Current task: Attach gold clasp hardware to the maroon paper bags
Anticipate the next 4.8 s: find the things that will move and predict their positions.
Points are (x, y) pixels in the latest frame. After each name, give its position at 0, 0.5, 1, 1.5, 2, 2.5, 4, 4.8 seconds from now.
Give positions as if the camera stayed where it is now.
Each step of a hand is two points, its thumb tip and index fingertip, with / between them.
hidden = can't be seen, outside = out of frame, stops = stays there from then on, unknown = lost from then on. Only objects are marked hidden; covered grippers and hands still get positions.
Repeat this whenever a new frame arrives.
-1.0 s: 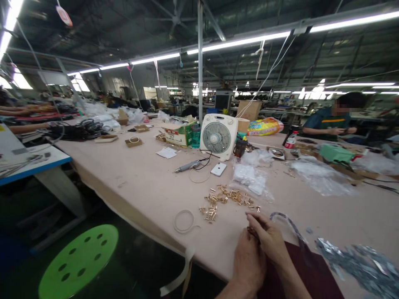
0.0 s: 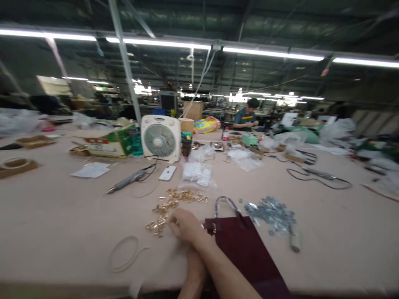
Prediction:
maroon bag with handle: (246, 256) (246, 256) (248, 267) (249, 272) (248, 270) (246, 265) (221, 253) (221, 253)
small gold strap fitting: (169, 219) (261, 219) (260, 224) (256, 223) (252, 223) (250, 224) hidden (250, 230)
left hand: (213, 237)/(214, 230) (213, 226)/(208, 216) (248, 222)/(253, 222) (265, 210)/(264, 214) (251, 233)/(238, 218) (251, 232)/(239, 221) (193, 261)/(194, 259) (120, 273)/(126, 254)
right hand: (171, 225)/(170, 224) (264, 218)/(262, 217) (265, 226)/(263, 224) (252, 229)/(250, 227) (256, 224)/(255, 224) (254, 225)/(252, 224) (220, 242)/(219, 233) (136, 256)/(133, 256)

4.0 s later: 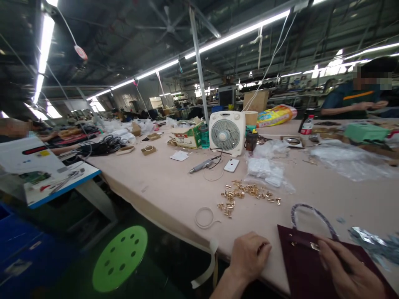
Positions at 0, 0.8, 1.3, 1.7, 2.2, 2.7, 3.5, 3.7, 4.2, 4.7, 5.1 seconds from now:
gold clasp: hidden hidden hidden hidden hidden hidden (253, 207) (297, 226) (306, 235) stops
left hand: (271, 249)/(273, 249) (209, 227)/(212, 216) (214, 223)/(220, 223) (215, 221)/(218, 225) (211, 219)/(216, 219) (210, 213)/(211, 200) (253, 213)/(249, 206) (297, 231)/(289, 223) (304, 236)/(301, 229) stops
right hand: (312, 247)/(308, 238) (218, 221)/(215, 220) (220, 224)/(217, 225) (224, 227)/(217, 226) (224, 230)/(221, 234) (289, 239)/(290, 238) (315, 235)/(308, 234) (328, 236)/(322, 235) (318, 237)/(312, 231) (315, 238)/(311, 236) (312, 237)/(309, 236)

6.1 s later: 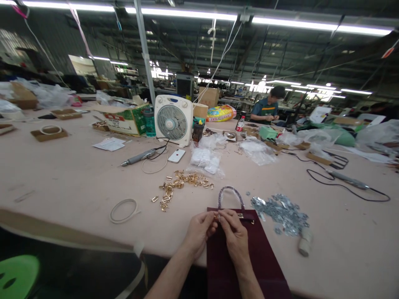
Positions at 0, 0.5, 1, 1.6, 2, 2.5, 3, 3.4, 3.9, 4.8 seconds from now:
gold clasp: (216, 216) (215, 216) (219, 217) (221, 219) (217, 216) (217, 221) (216, 220) (216, 219) (218, 220) (224, 224)
left hand: (215, 213)/(219, 216) (215, 215)/(218, 215) (219, 219)/(218, 213) (223, 224)/(220, 212) (216, 218)/(214, 209) (219, 226)/(218, 221) (218, 222)/(217, 219) (217, 220)/(216, 218) (218, 223)/(218, 218) (222, 230)/(223, 222)
right hand: (222, 219)/(218, 214) (218, 219)/(214, 213) (222, 219)/(218, 215) (226, 218)/(221, 215) (221, 221)/(220, 216) (221, 224)/(220, 224) (222, 223)/(220, 224) (223, 224)/(220, 225) (225, 223)/(220, 220) (234, 221)/(226, 217)

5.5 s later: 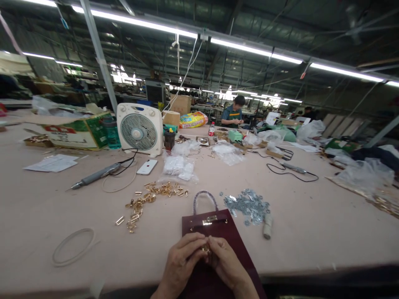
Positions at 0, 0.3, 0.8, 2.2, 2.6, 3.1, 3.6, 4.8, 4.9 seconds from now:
gold clasp: (206, 249) (206, 250) (208, 240) (211, 214) (210, 214) (211, 214) (210, 213) (208, 210) (209, 210)
left hand: (202, 251)/(207, 242) (201, 252)/(207, 245) (196, 241)/(195, 226) (190, 217)/(200, 216) (190, 217)/(199, 217) (191, 218)/(198, 218) (191, 218)/(195, 218) stops
right hand: (209, 238)/(201, 248) (208, 240)/(201, 252) (211, 246)/(208, 236) (214, 214)/(211, 210) (212, 217)/(210, 212) (214, 220)/(209, 212) (213, 220)/(206, 212) stops

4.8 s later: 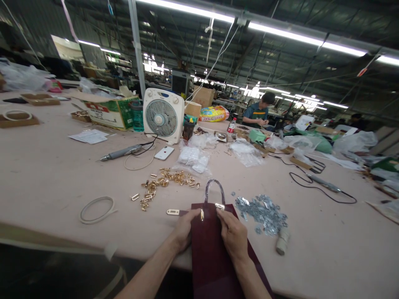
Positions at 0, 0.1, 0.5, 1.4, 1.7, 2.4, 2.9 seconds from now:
right hand: (224, 218)/(215, 210) (224, 218)/(216, 210) (223, 219)/(214, 209) (226, 236)/(217, 214) (227, 236)/(217, 213) (225, 235)/(216, 215) (231, 235)/(221, 214)

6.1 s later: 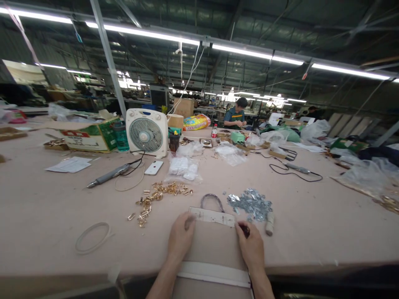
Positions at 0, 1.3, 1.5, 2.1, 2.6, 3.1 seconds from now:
maroon bag with handle: (215, 256) (215, 246) stops
silver metal backing plate: hidden (239, 196) (238, 197) (222, 207) (212, 214) (212, 216)
left hand: (192, 222)/(195, 217) (216, 226)/(214, 211) (219, 229)/(213, 210) (219, 228)/(212, 210) (217, 226)/(212, 210) (217, 225)/(211, 210)
right hand: (238, 225)/(238, 224) (243, 197)/(241, 196) (239, 199)/(239, 199) (225, 208)/(223, 208) (214, 214)/(211, 216) (215, 216)/(211, 217)

